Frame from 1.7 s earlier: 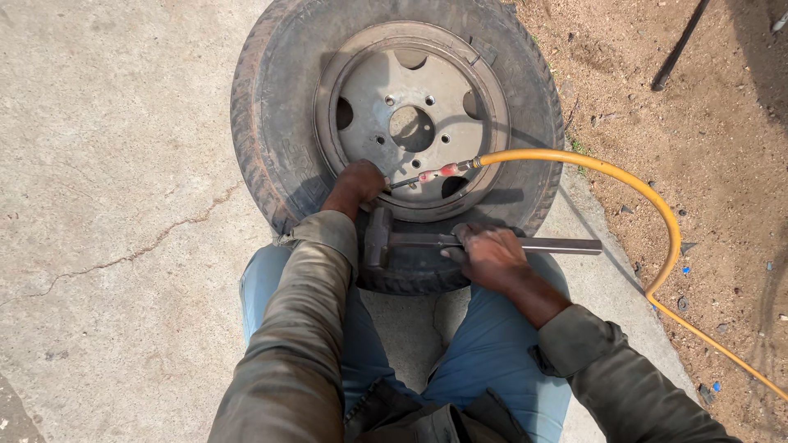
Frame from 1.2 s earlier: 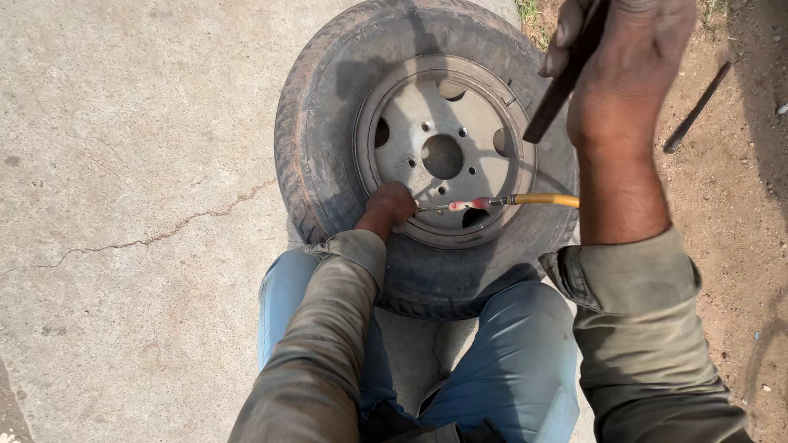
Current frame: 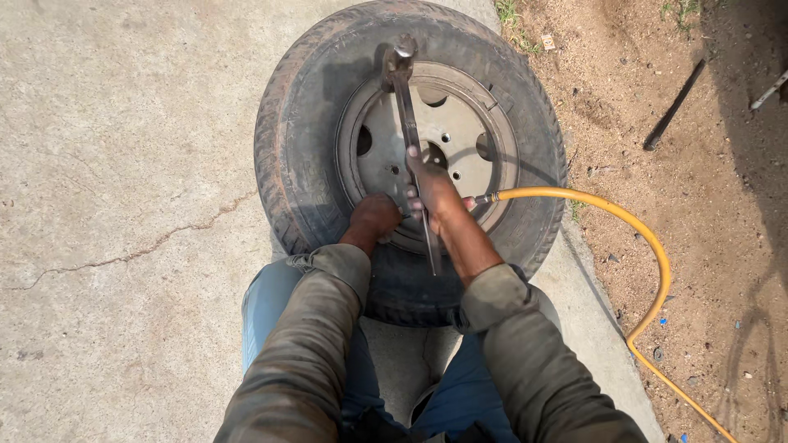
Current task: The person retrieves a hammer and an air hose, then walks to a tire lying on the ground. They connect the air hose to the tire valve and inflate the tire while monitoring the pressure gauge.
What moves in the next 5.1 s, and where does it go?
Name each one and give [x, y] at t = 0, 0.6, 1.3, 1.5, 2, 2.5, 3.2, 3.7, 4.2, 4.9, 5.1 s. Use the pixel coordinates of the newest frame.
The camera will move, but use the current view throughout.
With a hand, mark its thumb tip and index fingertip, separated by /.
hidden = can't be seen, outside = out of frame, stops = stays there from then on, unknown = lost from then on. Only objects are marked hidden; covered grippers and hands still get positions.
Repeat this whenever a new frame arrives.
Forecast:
metal sledgehammer: [410, 129] outside [674, 255] [602, 234] [523, 258] [508, 281] [517, 273] stops
yellow air hose with nozzle: [622, 214] [612, 221] [613, 235] [612, 237] [600, 228] [588, 241] [675, 243] [658, 242] [650, 256] [631, 223] [636, 223]
left hand: [402, 211]/[391, 213] [409, 182]/[400, 185] [398, 181]/[386, 178] [400, 176]/[388, 174] [395, 174]/[381, 172] [383, 181]/[378, 182] [407, 197]/[388, 204] [404, 209]/[389, 217] [399, 207]/[386, 215] [391, 208]/[386, 204] [395, 210]/[385, 204]
right hand: [415, 150]/[412, 182] [784, 336]/[743, 355] [577, 277]/[579, 294] [534, 260]/[537, 272] [492, 267]/[483, 279] [485, 246]/[487, 269] [548, 172]/[521, 207] [525, 172]/[504, 204] [503, 176]/[490, 209] [490, 162]/[485, 193] [457, 164]/[459, 194]

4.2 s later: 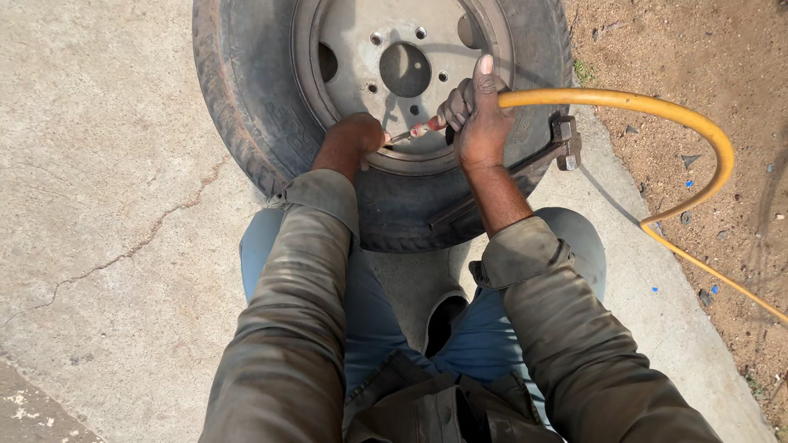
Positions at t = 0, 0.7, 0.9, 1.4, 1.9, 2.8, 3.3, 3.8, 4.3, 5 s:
yellow air hose with nozzle: [675, 113] [649, 79] [654, 79] [641, 101] [644, 104] [659, 111] [666, 129] [668, 129] [661, 130] [655, 128]
left hand: [385, 134]/[375, 146] [377, 137]/[371, 134] [382, 138]/[370, 135] [386, 129]/[372, 125] [391, 138]/[300, 103] [392, 141]/[310, 108] stops
right hand: [489, 62]/[482, 107] [471, 49]/[473, 90] [434, 63]/[444, 99] [446, 64]/[448, 95] [459, 62]/[459, 93] [460, 67]/[463, 99] stops

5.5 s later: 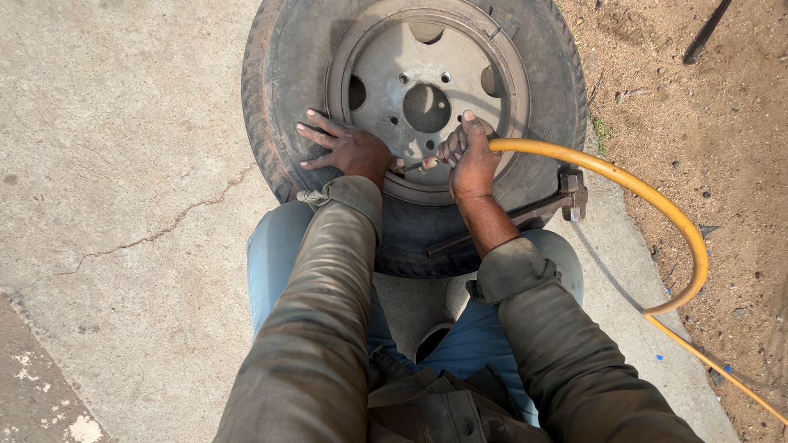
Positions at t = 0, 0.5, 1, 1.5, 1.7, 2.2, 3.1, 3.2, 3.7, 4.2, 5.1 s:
yellow air hose with nozzle: [643, 187] [644, 168] [631, 171] [596, 158] [601, 147] [602, 149] [635, 184] [635, 185] [635, 185] [633, 184] [641, 182]
left hand: [402, 164]/[335, 127] [398, 167]/[333, 127] [404, 185]/[392, 133] [412, 170]/[399, 166] [415, 171]/[403, 168] [414, 166]/[399, 168] [425, 214]/[399, 156] stops
right hand: [469, 113]/[469, 140] [450, 104]/[447, 126] [443, 102]/[437, 129] [453, 110]/[448, 138] [463, 106]/[461, 132] [462, 107]/[462, 133] [458, 115]/[455, 138] stops

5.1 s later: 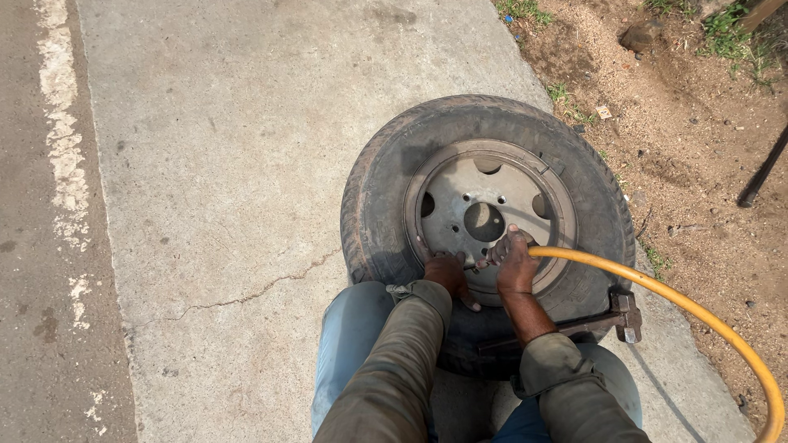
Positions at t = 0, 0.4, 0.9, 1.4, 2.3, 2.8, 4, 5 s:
yellow air hose with nozzle: [686, 303] [700, 313] [704, 314] [707, 311] [708, 305] [708, 304] [702, 300] [710, 309]

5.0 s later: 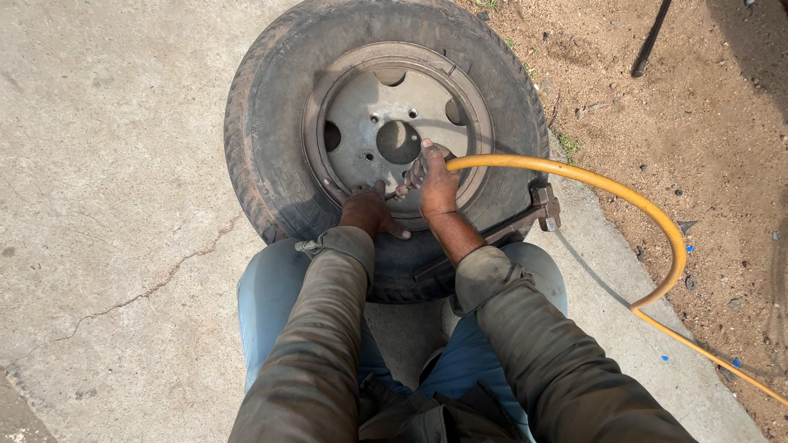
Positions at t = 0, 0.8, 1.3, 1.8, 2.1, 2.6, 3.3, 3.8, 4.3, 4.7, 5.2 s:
left hand: [408, 240]/[379, 188] [408, 240]/[378, 186] [408, 240]/[378, 185] [409, 239]/[379, 185] [409, 239]/[379, 185] [409, 240]/[379, 189] [409, 240]/[379, 189] [409, 240]/[379, 191] [415, 230]/[379, 191] [403, 187]/[380, 197] [403, 187]/[381, 201]

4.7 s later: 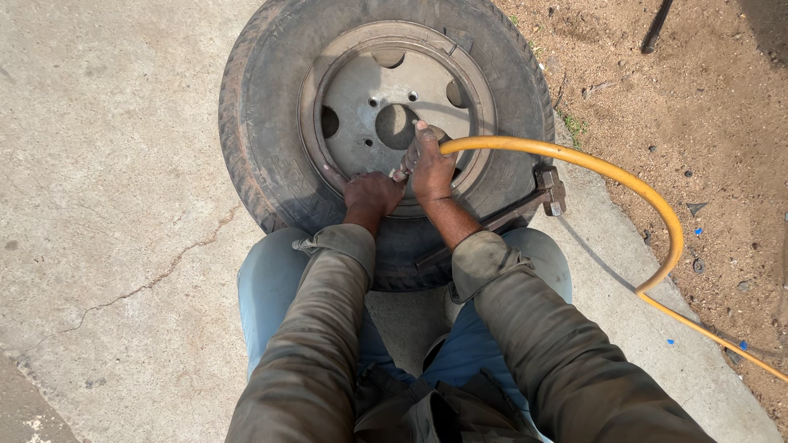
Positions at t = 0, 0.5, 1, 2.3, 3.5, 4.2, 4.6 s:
yellow air hose with nozzle: [612, 171] [616, 170] [613, 168] [609, 167] [563, 144] [618, 160] [614, 144]
red tire pressure gauge: hidden hidden hidden [563, 294] [582, 262] [445, 115] [421, 134]
right hand: [423, 123]/[421, 145] [417, 138]/[420, 144] [584, 293]/[583, 292] [560, 300]/[555, 289] [599, 224]/[593, 226] [446, 142]/[432, 127] [426, 152]/[429, 149]

